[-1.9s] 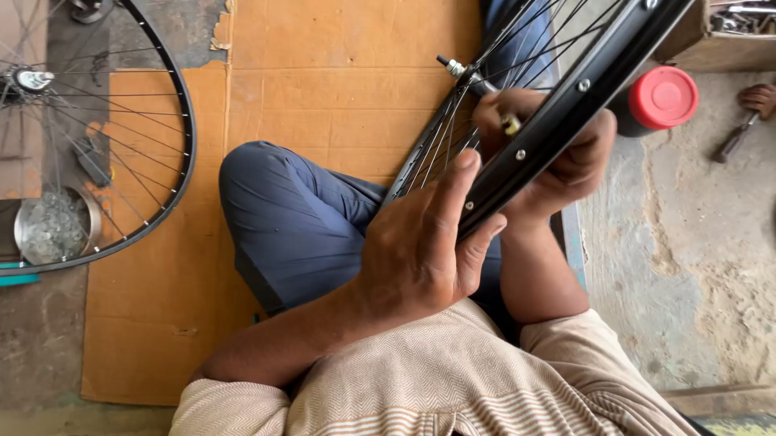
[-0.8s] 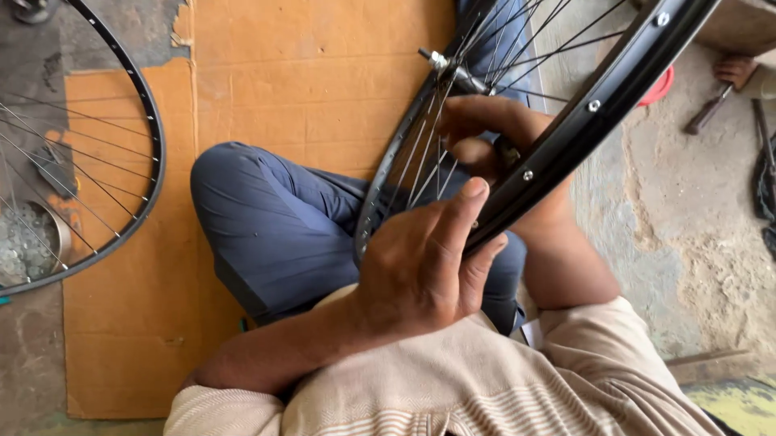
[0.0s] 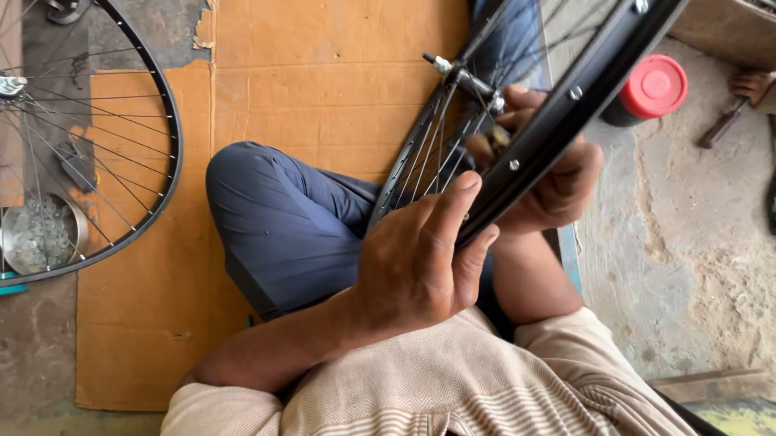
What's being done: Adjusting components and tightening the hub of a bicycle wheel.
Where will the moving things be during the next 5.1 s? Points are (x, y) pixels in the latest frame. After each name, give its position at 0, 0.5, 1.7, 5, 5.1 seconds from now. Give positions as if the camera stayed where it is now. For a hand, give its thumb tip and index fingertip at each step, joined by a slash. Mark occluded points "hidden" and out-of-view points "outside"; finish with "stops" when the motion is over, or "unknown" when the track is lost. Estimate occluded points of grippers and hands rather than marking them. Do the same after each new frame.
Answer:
black spoked bicycle wheel: (497, 94) (482, 85) (488, 71) (571, 51) (534, 70)
small metal spoke wrench: (498, 138) (506, 115) (447, 168) (449, 98) (439, 153)
left hand: (493, 231)/(463, 176) (478, 219)/(455, 168) (422, 205)/(414, 157) unknown
right hand: (474, 133)/(530, 147) (550, 116)/(523, 122) (444, 198)/(414, 131) (426, 116)/(466, 55) (425, 166)/(442, 110)

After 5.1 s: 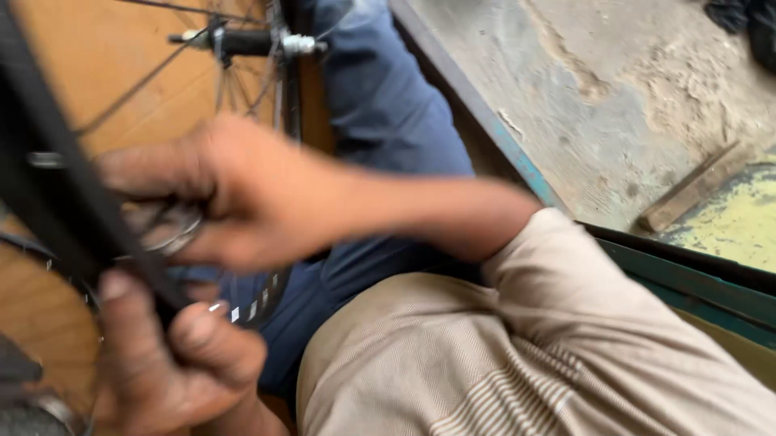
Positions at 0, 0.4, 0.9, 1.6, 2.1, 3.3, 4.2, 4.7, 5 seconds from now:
black spoked bicycle wheel: (212, 67) (173, 190) (156, 208) (135, 184) (146, 187) (206, 173) (133, 233) (263, 152) (235, 174)
small metal spoke wrench: (164, 228) (213, 248) (222, 260) (236, 226) (241, 241) (215, 175) hidden hidden hidden
right hand: (158, 251)/(120, 188) (162, 329)/(173, 245) (272, 271)/(204, 253) (208, 257)/(173, 177) (305, 242)/(274, 246) (240, 179)/(237, 171) (278, 228)/(279, 215) (282, 135)/(291, 49) (261, 169)/(272, 87)

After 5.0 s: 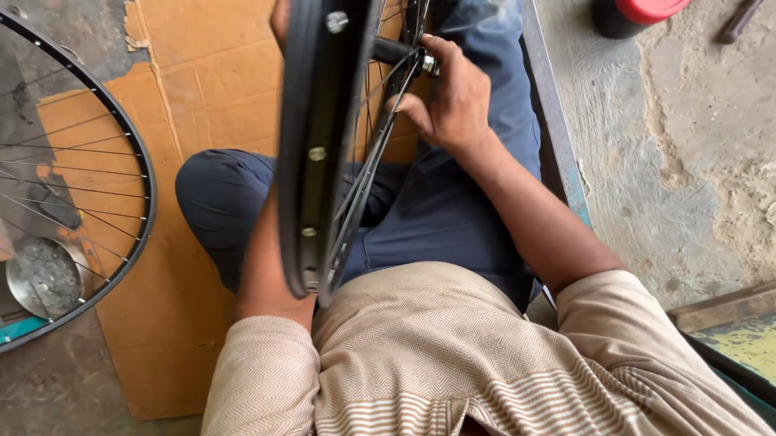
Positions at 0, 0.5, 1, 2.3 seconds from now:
black spoked bicycle wheel: (358, 103) (434, 45) (406, 40) (381, 35)
left hand: outside/(334, 2) outside outside outside
right hand: (387, 105)/(429, 38) outside outside outside

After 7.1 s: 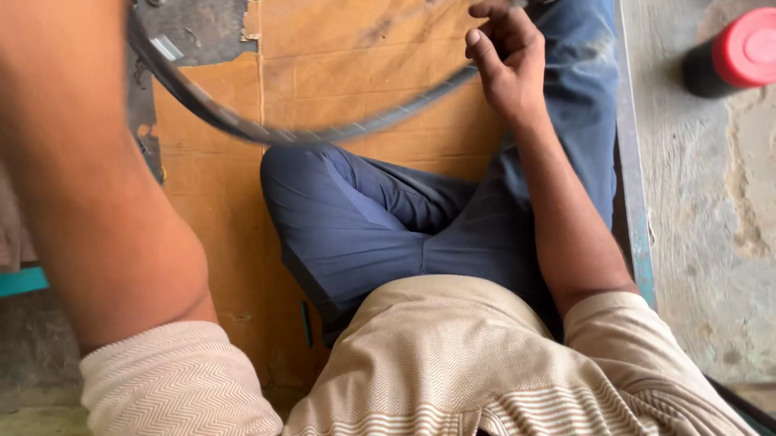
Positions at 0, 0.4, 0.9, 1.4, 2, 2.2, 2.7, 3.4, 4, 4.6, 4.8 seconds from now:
black spoked bicycle wheel: hidden (434, 94) (465, 113) (454, 109) (501, 51) (516, 43) (542, 40) (536, 41) (531, 42) (503, 33) (511, 32)
right hand: (471, 26)/(476, 12) (482, 82)/(484, 69) (560, 37)/(547, 69) (542, 41)/(535, 73) (545, 46)/(534, 85) (547, 54)/(546, 94) (556, 40)/(543, 70) (566, 13)/(553, 17) (556, 25)/(557, 24) (558, 7)/(544, 15) (559, 6)/(546, 12)

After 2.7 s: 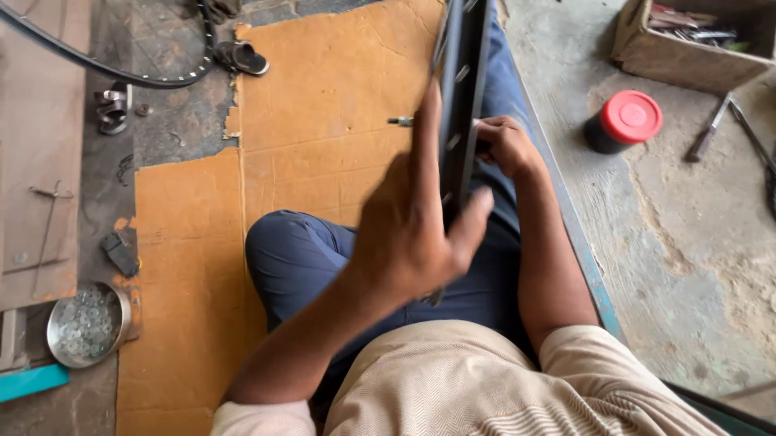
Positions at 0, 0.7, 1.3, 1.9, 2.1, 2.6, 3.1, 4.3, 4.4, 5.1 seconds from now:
black spoked bicycle wheel: (458, 121) (455, 122) (452, 123) (430, 119) (437, 118) (412, 120) (411, 123) (436, 122) (437, 121) (451, 118)
left hand: (473, 193)/(426, 110) (432, 246)/(407, 203) (436, 247)/(404, 202) (424, 220)/(397, 174) (418, 245)/(410, 233) (422, 251)/(400, 197) (415, 235)/(363, 164) (418, 228)/(390, 191) (418, 240)/(398, 204) (411, 239)/(403, 204)
right hand: (473, 120)/(468, 142) (475, 101)/(466, 105) (470, 110)/(471, 109) (467, 98)/(459, 104) (468, 97)/(460, 102) (455, 104)/(452, 126) (455, 106)/(455, 133) (479, 92)/(467, 123) (479, 93)/(465, 122) (489, 91)/(476, 121)

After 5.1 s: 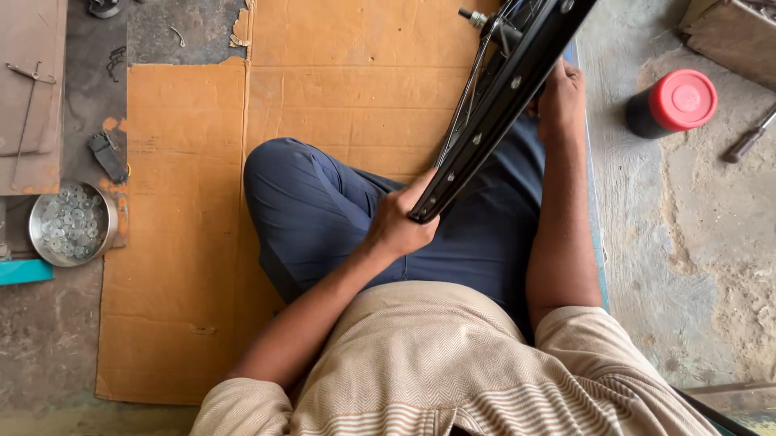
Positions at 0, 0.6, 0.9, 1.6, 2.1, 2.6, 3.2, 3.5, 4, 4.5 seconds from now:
black spoked bicycle wheel: (509, 67) (488, 73) (507, 57) (476, 57) (491, 62) (475, 73) (494, 98) (490, 66) (497, 71) (476, 57)
left hand: (434, 197)/(434, 157) (444, 210)/(444, 203) (481, 160)/(486, 94) (450, 160)/(447, 105) (441, 198)/(445, 171) (422, 196)/(429, 170) (429, 192)/(436, 167) (437, 157)/(466, 101) (427, 183)/(449, 140) (426, 130)/(458, 63)
right hand: (557, 42)/(531, 76) (537, 41)/(514, 79) (540, 46)/(521, 81) (527, 47)/(520, 85) (543, 41)/(533, 78) (533, 50)/(521, 89) (551, 47)/(539, 84) (539, 46)/(528, 83) (545, 41)/(531, 77) (538, 41)/(525, 85)

